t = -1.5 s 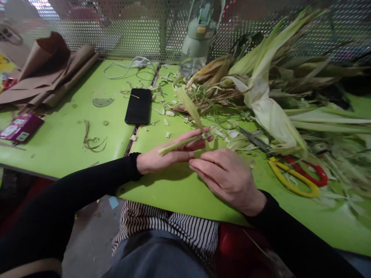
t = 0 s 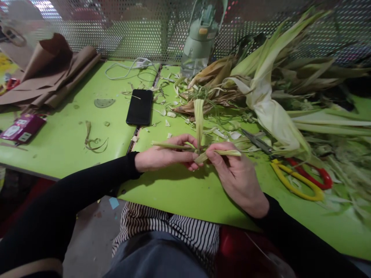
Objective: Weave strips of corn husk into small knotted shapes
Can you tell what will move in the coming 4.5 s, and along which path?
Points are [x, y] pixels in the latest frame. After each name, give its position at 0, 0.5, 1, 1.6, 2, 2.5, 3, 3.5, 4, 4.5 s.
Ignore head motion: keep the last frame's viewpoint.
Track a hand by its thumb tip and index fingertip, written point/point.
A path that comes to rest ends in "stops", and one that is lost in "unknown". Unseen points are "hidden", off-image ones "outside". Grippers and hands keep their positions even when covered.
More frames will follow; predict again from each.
knotted pale green corn husk strips: [199, 153] [192, 143] [195, 159] [192, 159] [199, 155] [192, 172] [202, 163] [205, 164] [207, 164] [208, 167]
left hand: [205, 157]/[198, 150] [196, 143]/[189, 137] [207, 172]/[196, 165] [204, 167]/[193, 167] [208, 157]/[194, 168] [207, 177]/[199, 177] [207, 161]/[203, 170] [203, 173]/[208, 166] [205, 163]/[211, 165] [202, 163]/[209, 164]
right hand: [208, 151]/[206, 154] [200, 157]/[202, 159] [199, 158]/[206, 157] [199, 163]/[189, 159] [200, 157]/[198, 144] [200, 169]/[193, 170] [211, 157]/[206, 161] [209, 164]/[203, 165] [210, 160]/[206, 165] [209, 161]/[209, 166]

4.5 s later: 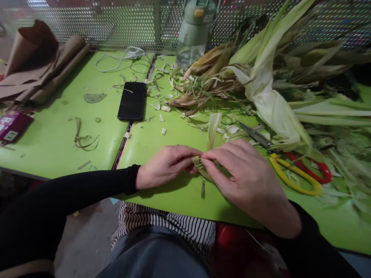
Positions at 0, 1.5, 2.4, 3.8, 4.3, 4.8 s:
knotted pale green corn husk strips: [202, 163] [198, 161] [199, 147] [204, 165] [199, 165] [191, 155]
left hand: [196, 159]/[204, 160] [201, 166]/[203, 166] [198, 152]/[198, 143] [206, 163]/[209, 168] [207, 166]/[204, 173] [208, 163]/[200, 160]
right hand: [204, 157]/[203, 162] [205, 160]/[205, 163] [204, 155]/[209, 133] [197, 166]/[208, 147] [202, 151]/[209, 158] [202, 159]/[206, 168]

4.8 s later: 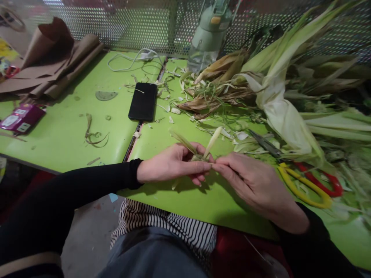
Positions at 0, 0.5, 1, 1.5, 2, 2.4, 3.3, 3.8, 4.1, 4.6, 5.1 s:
knotted pale green corn husk strips: [203, 159] [210, 161] [213, 165] [212, 172] [207, 165] [205, 159] [206, 179] [200, 140] [202, 139] [204, 145] [198, 136]
left hand: [222, 169]/[212, 165] [213, 169]/[210, 156] [220, 172]/[212, 165] [217, 176]/[213, 182] [220, 171]/[210, 168] [207, 162]/[208, 164] [217, 181]/[203, 195] [196, 136]/[207, 137] [205, 142]/[204, 133] [208, 146]/[211, 141] [204, 141]/[205, 138]
right hand: [215, 164]/[217, 174] [221, 169]/[220, 166] [215, 155]/[218, 174] [227, 156]/[237, 182] [211, 168]/[225, 188] [222, 159]/[220, 153] [189, 149]/[204, 164] [209, 153]/[219, 153] [193, 154]/[199, 161] [193, 163]/[198, 176] [195, 156]/[201, 156]

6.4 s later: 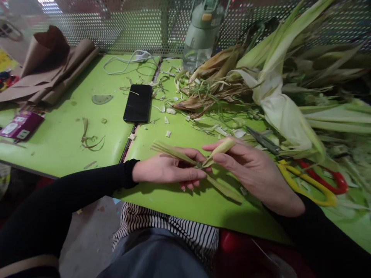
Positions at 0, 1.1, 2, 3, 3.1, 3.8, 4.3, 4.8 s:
knotted pale green corn husk strips: [201, 166] [199, 144] [206, 151] [209, 149] [208, 151] [207, 162] [196, 136] [197, 134]
left hand: [216, 178]/[207, 172] [201, 151]/[204, 147] [202, 153]/[204, 152] [201, 155]/[203, 151] [205, 157]/[206, 153] [203, 162]/[207, 163] [202, 141]/[196, 142] [200, 138]/[196, 131]

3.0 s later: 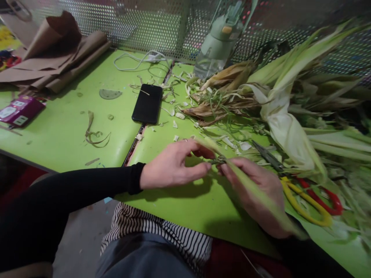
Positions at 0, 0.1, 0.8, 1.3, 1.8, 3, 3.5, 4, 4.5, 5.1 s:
knotted pale green corn husk strips: [220, 160] [219, 161] [217, 173] [209, 145] [210, 143] [212, 164] [207, 167] [207, 163] [214, 166] [211, 168]
left hand: [212, 165]/[213, 161] [217, 167]/[216, 163] [214, 172]/[216, 173] [216, 151]/[207, 151] [214, 148]/[209, 140] [214, 167]/[207, 167] [215, 175]/[204, 170] [217, 165]/[206, 162] [220, 173]/[210, 166] [224, 175]/[201, 168]
right hand: [219, 165]/[216, 170] [222, 167]/[217, 170] [218, 184]/[220, 202] [224, 173]/[222, 166] [220, 186]/[220, 170] [216, 170]/[216, 166] [215, 166]/[216, 165] [219, 169]/[208, 162] [216, 175]/[214, 174] [219, 170]/[222, 168]

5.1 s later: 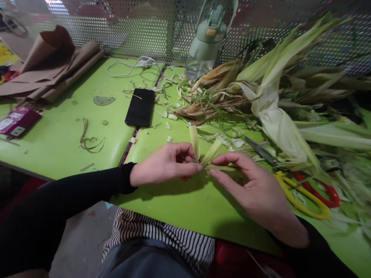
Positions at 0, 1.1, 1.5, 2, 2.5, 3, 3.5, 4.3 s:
knotted pale green corn husk strips: [202, 166] [203, 172] [201, 168] [206, 165] [199, 174] [200, 177] [207, 183] [206, 182]
left hand: [213, 171]/[192, 166] [214, 174]/[194, 171] [210, 171]/[198, 170] [210, 175]/[201, 177] [204, 171]/[194, 183] [211, 172]/[196, 181] [208, 190]/[209, 188] [207, 181]/[208, 190]
right hand: [210, 167]/[213, 165] [213, 179]/[209, 173] [212, 169]/[201, 162] [202, 169]/[207, 168] [205, 178]/[195, 174] [208, 175]/[201, 175] [214, 175]/[208, 182] [210, 177]/[210, 178]

